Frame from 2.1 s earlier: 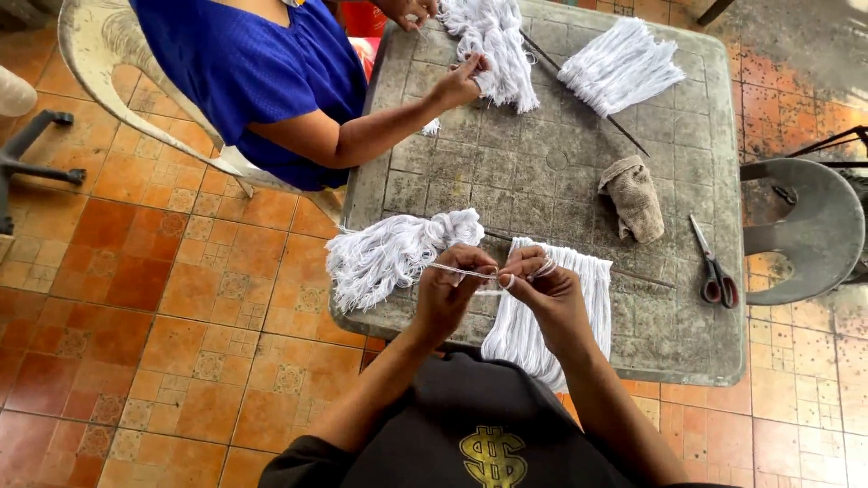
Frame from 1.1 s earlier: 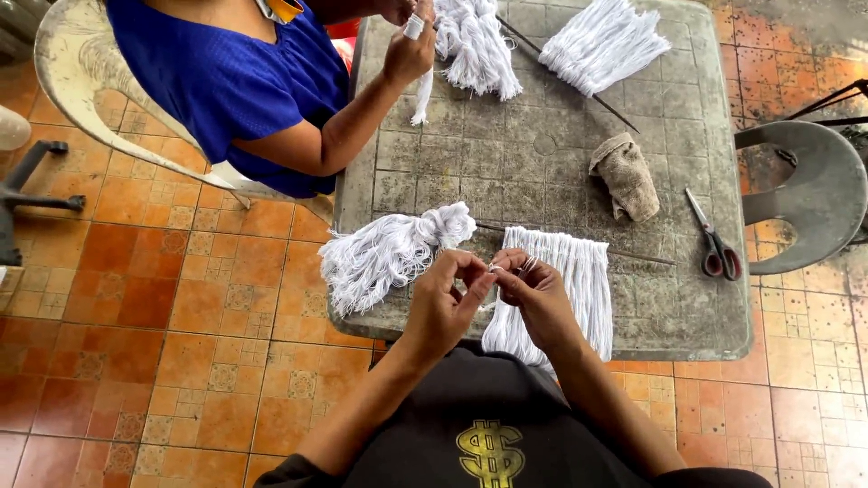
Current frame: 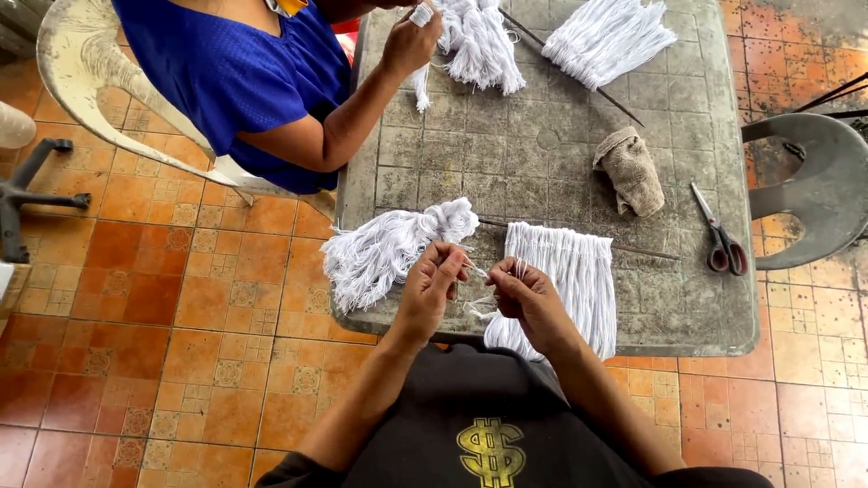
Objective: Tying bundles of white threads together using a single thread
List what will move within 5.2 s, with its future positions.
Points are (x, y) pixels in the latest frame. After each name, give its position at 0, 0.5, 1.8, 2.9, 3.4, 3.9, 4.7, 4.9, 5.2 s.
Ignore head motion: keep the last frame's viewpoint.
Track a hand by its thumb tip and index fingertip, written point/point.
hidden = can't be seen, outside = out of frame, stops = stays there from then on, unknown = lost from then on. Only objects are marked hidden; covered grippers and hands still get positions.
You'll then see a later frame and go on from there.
white thread strands: (481, 274) (490, 268) (501, 272) (479, 243) (477, 243) (457, 259) (531, 236) (542, 235) (484, 255)
left hand: (458, 256)/(464, 264) (474, 269)/(470, 274) (432, 293)/(426, 302) (448, 243)/(445, 240) (455, 244)/(450, 243) (442, 239)/(438, 242) (498, 241)/(522, 232) (431, 247)/(445, 240) (420, 269)/(427, 276)
right hand: (496, 271)/(490, 280) (483, 273)/(474, 269) (584, 229)/(573, 239) (453, 242)/(457, 243) (457, 239)/(459, 242) (463, 269)/(469, 271) (534, 232)/(537, 235) (612, 223)/(611, 231) (511, 263)/(515, 267)

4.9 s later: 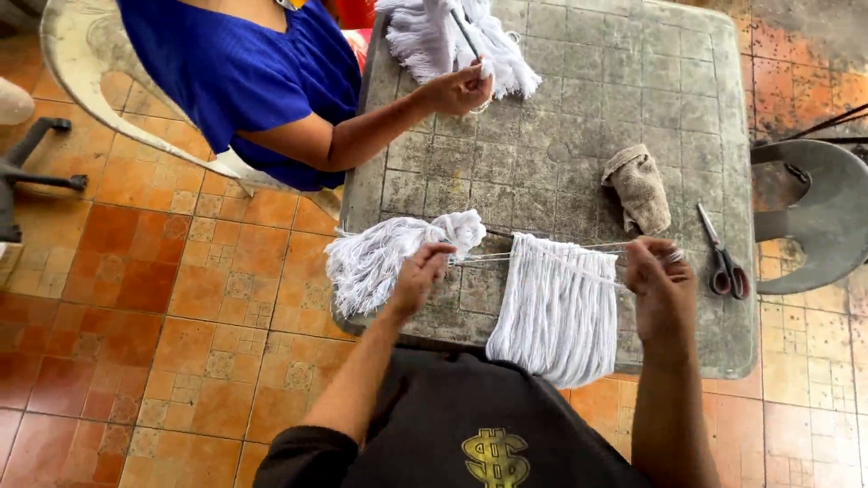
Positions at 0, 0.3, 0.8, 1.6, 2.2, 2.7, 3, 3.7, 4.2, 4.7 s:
white thread strands: (556, 253) (495, 268) (511, 309) (497, 286) (502, 279) (508, 278) (503, 274) (503, 285) (512, 286) (502, 267)
left hand: (442, 256)/(456, 250) (427, 276)/(434, 283) (512, 289)/(507, 308) (457, 307)/(458, 329) (502, 286)/(502, 272) (503, 283)/(502, 281) (502, 287)/(501, 283) (498, 295)/(495, 295) (479, 299)/(475, 301) (397, 277)/(393, 278)
right hand: (629, 248)/(627, 255) (522, 278)/(525, 282) (513, 290)/(506, 304) (548, 255)/(539, 251) (507, 281)/(504, 288) (502, 282)/(507, 275) (507, 277)/(505, 277) (523, 262)/(507, 264) (548, 259)/(546, 253) (619, 251)/(623, 248)

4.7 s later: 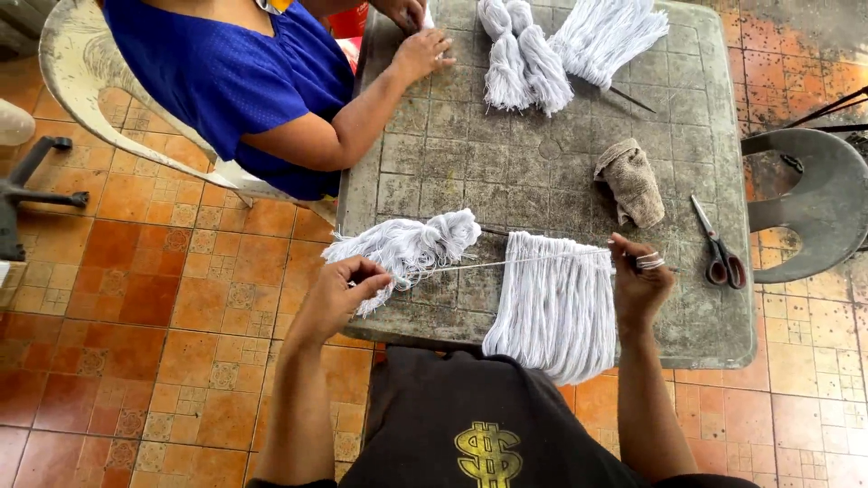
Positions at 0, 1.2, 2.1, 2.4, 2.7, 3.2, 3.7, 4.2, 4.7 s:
white thread strands: (495, 264) (477, 278) (503, 284) (495, 282) (494, 276) (488, 271) (478, 273) (492, 267) (482, 276)
left hand: (392, 278)/(388, 280) (459, 279)/(463, 277) (488, 291)/(486, 292) (485, 289)/(481, 285) (486, 287)/(488, 275) (474, 272)/(471, 275) (454, 268)/(450, 264) (463, 285)/(465, 274) (462, 283)/(457, 269)
right hand: (611, 244)/(614, 241) (472, 286)/(472, 275) (495, 283)/(501, 277) (486, 294)/(492, 292) (498, 279)/(495, 282) (497, 271)/(491, 277) (490, 275)/(488, 275) (468, 287)/(472, 281) (482, 292)/(481, 297)

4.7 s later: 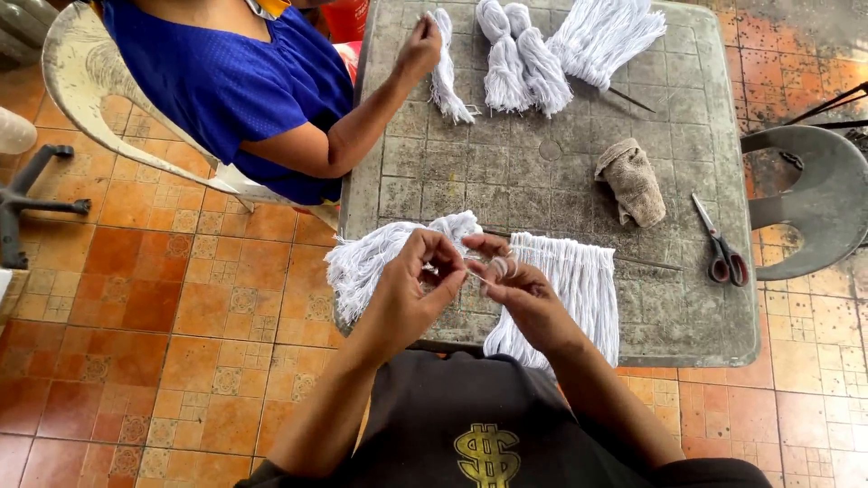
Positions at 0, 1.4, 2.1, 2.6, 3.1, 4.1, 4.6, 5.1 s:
white thread strands: (486, 271) (510, 273) (455, 295) (357, 288) (478, 299) (452, 242) (186, 166) (50, 130)
left hand: (466, 278)/(461, 264) (486, 292)/(479, 302) (450, 298)/(452, 294) (372, 319)/(383, 330) (407, 258)/(411, 253) (406, 235)/(420, 233) (157, 152)/(205, 178) (28, 121)/(54, 141)
right hand: (486, 287)/(485, 292) (542, 251)/(514, 236) (456, 305)/(434, 321) (362, 262)/(326, 259) (554, 270)/(539, 292) (416, 249)/(407, 259) (175, 159)/(204, 180) (38, 132)/(64, 145)

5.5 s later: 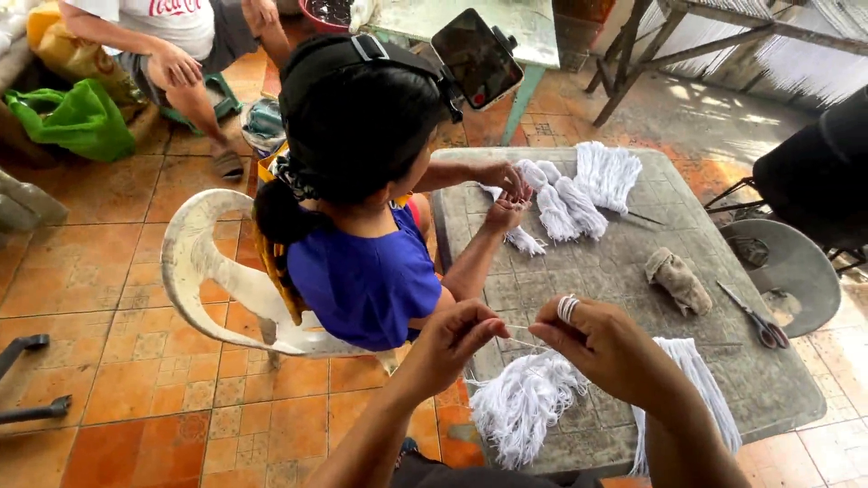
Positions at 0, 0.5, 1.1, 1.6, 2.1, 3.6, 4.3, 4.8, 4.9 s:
white thread strands: (526, 328) (549, 310) (662, 312) (673, 391) (686, 364) (703, 381) (708, 376) (698, 376) (705, 370)
left hand: (500, 324)/(507, 334) (531, 347)/(519, 282) (542, 366)/(537, 351) (657, 354)/(662, 367) (691, 382)/(699, 397) (708, 386)/(706, 394) (734, 385)/(711, 374) (712, 391)/(693, 382) (695, 391)/(684, 383)
right hand: (535, 335)/(545, 340) (521, 326)/(529, 334) (674, 312)/(673, 318) (684, 388)/(658, 391) (685, 350)/(677, 352) (704, 352)/(686, 348) (699, 378)/(686, 374) (695, 365)/(688, 367) (709, 339)/(704, 341)

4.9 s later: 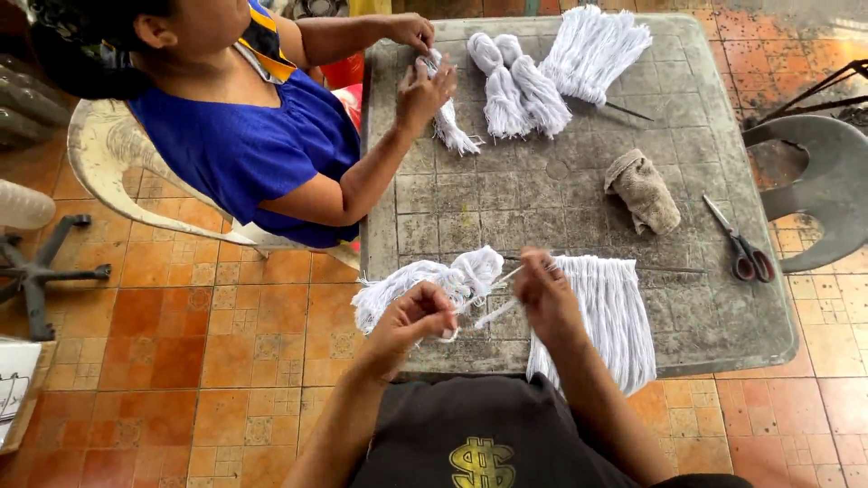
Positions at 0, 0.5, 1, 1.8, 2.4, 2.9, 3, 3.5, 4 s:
white thread strands: (494, 298) (551, 255) (511, 267) (460, 301) (486, 297) (483, 293) (480, 290) (472, 294) (484, 296)
left hand: (452, 319)/(445, 309) (401, 334)/(408, 327) (431, 286)/(433, 287) (454, 294)/(454, 293) (481, 313)/(471, 306) (470, 299)/(473, 292) (469, 297)/(470, 292) (442, 282)/(447, 290) (467, 317)/(465, 315)
right hand: (530, 263)/(521, 266) (598, 231)/(590, 232) (527, 277)/(537, 258) (463, 308)/(460, 303) (481, 289)/(483, 285) (482, 293)/(482, 299) (482, 288)/(479, 298) (481, 292)/(472, 303) (488, 289)/(467, 290)

